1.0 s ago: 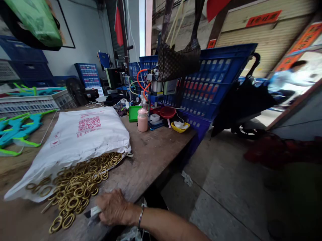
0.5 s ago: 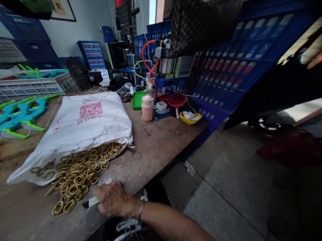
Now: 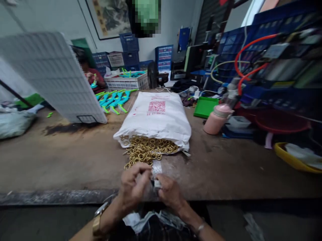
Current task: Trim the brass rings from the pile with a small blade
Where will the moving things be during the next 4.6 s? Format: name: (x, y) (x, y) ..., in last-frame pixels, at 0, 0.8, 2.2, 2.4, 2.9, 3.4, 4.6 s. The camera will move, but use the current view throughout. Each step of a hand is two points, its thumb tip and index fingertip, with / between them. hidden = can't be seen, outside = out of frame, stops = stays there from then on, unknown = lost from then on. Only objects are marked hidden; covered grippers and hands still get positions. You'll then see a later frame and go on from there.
small blade with white-wrapped handle: (156, 183) (157, 156) (170, 165) (170, 172) (155, 176) (159, 176) (155, 176)
pile of brass rings: (142, 154) (143, 158) (148, 168) (147, 169) (143, 169) (142, 166) (142, 166)
left hand: (147, 174)/(150, 173) (147, 148)/(145, 142) (139, 159)/(139, 154) (136, 165)/(137, 159) (137, 184)/(133, 171) (146, 175)/(148, 172) (142, 176)/(144, 180)
right hand: (163, 187)/(156, 182) (156, 157)/(158, 150) (168, 166)/(166, 161) (167, 172)/(165, 167) (155, 176)/(153, 170) (154, 174)/(154, 172) (151, 175)/(150, 178)

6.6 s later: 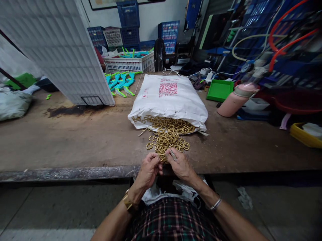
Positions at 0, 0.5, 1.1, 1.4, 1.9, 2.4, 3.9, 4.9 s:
small blade with white-wrapped handle: (173, 155) (171, 156) (168, 159) (166, 161) (158, 139) (147, 136) (165, 158) (170, 163)
handful of brass rings: (162, 159) (163, 162) (163, 160) (162, 160) (155, 169) (141, 171) (156, 162) (165, 161)
left hand: (161, 156)/(159, 157) (164, 160)/(163, 162) (163, 159)/(163, 162) (162, 160)/(162, 164) (154, 165)/(157, 171) (141, 164)/(143, 165) (158, 162)/(159, 166) (164, 159)/(163, 164)
right hand: (166, 153)/(167, 158) (164, 154)/(168, 161) (168, 160)/(166, 163) (168, 164)/(164, 162) (163, 143)/(159, 141) (150, 138)/(149, 135) (158, 157)/(162, 163) (170, 163)/(168, 166)

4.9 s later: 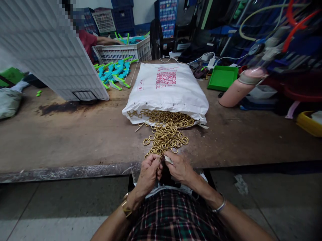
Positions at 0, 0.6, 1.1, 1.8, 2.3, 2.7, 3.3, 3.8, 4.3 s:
small blade with white-wrapped handle: (168, 159) (168, 148) (144, 140) (147, 138) (154, 151) (160, 151) (162, 155) (155, 158) (145, 140)
handful of brass rings: (162, 159) (158, 162) (137, 170) (133, 166) (149, 159) (149, 160) (151, 159) (149, 162) (135, 173)
left hand: (160, 157)/(160, 161) (159, 162)/(159, 167) (138, 157)/(140, 161) (136, 153)/(138, 156) (149, 156)/(148, 162) (151, 157)/(152, 160) (147, 156)/(149, 161) (148, 157)/(149, 162) (136, 158)/(139, 165)
right hand: (168, 159)/(165, 163) (171, 150)/(167, 148) (145, 141)/(147, 140) (146, 141)/(146, 143) (149, 153)/(150, 156) (153, 151)/(157, 161) (157, 154)/(156, 159) (160, 159)/(155, 158) (149, 143)/(148, 141)

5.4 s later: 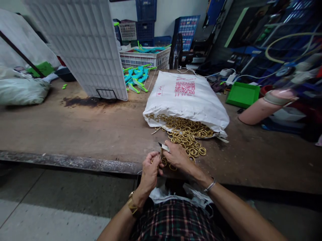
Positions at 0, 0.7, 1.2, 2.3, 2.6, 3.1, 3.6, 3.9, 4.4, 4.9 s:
small blade with white-wrapped handle: (164, 147) (167, 155) (174, 156) (175, 162) (174, 162) (161, 144) (158, 141) (159, 140) (159, 143) (168, 153)
handful of brass rings: (158, 161) (161, 158) (166, 161) (174, 166) (174, 166) (157, 174) (150, 169) stops
left hand: (160, 155)/(159, 154) (163, 156)/(162, 161) (166, 158)/(167, 164) (176, 159)/(173, 164) (173, 161)/(172, 167) (161, 161)/(162, 166) (153, 157)/(154, 160) (152, 155)/(152, 159) stops
right hand: (165, 150)/(165, 150) (164, 156)/(159, 151) (167, 156)/(168, 161) (182, 166)/(175, 163) (180, 162)/(176, 160) (165, 147)/(164, 144) (164, 141)/(162, 140) (163, 142)/(162, 139) (165, 144)/(163, 143) (170, 155)/(167, 153)

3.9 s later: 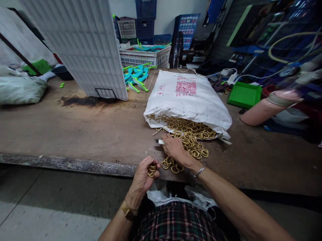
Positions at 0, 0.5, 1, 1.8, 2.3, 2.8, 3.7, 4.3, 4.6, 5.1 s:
small blade with white-wrapped handle: (160, 141) (160, 144) (170, 155) (176, 154) (179, 156) (180, 158) (173, 162) (172, 164) (173, 164) (172, 159)
handful of brass rings: (151, 171) (152, 169) (152, 170) (167, 161) (170, 162) (172, 162) (171, 167) (170, 167) (171, 166) (146, 164)
left hand: (154, 158)/(154, 162) (154, 156)/(153, 161) (154, 155)/(153, 160) (167, 158)/(168, 162) (172, 162)/(175, 165) (174, 162)/(173, 167) (170, 160)/(169, 166) (171, 161)/(169, 166) (171, 162)/(169, 168) (148, 152)/(147, 156)
right hand: (164, 144)/(163, 140) (167, 146)/(164, 144) (172, 157)/(169, 155) (171, 155)/(171, 157) (172, 156)/(176, 164) (173, 158)/(175, 163) (178, 166)/(172, 164) (179, 168)/(172, 165) (179, 169)/(172, 164) (177, 162)/(173, 160)

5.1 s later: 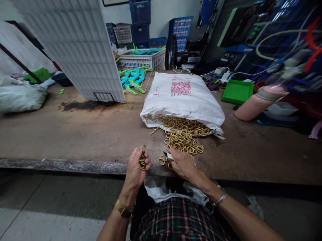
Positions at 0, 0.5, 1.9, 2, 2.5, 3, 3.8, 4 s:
small blade with white-wrapped handle: (169, 155) (158, 161) (174, 149) (174, 150) (174, 151) (171, 152) stops
handful of brass rings: (143, 160) (135, 159) (158, 163) (159, 164) (164, 162) (162, 160) (159, 161) (159, 161)
left hand: (144, 149)/(144, 153) (135, 150)/(136, 150) (165, 161)/(166, 157) (166, 162)/(169, 158) (167, 162)/(169, 162) (163, 157)/(163, 161) (163, 159)/(163, 156) (162, 159)/(163, 156)
right hand: (173, 158)/(170, 156) (162, 163)/(159, 159) (168, 151)/(167, 154) (168, 153)/(166, 154) (166, 154)/(167, 157) (164, 153)/(167, 159) stops

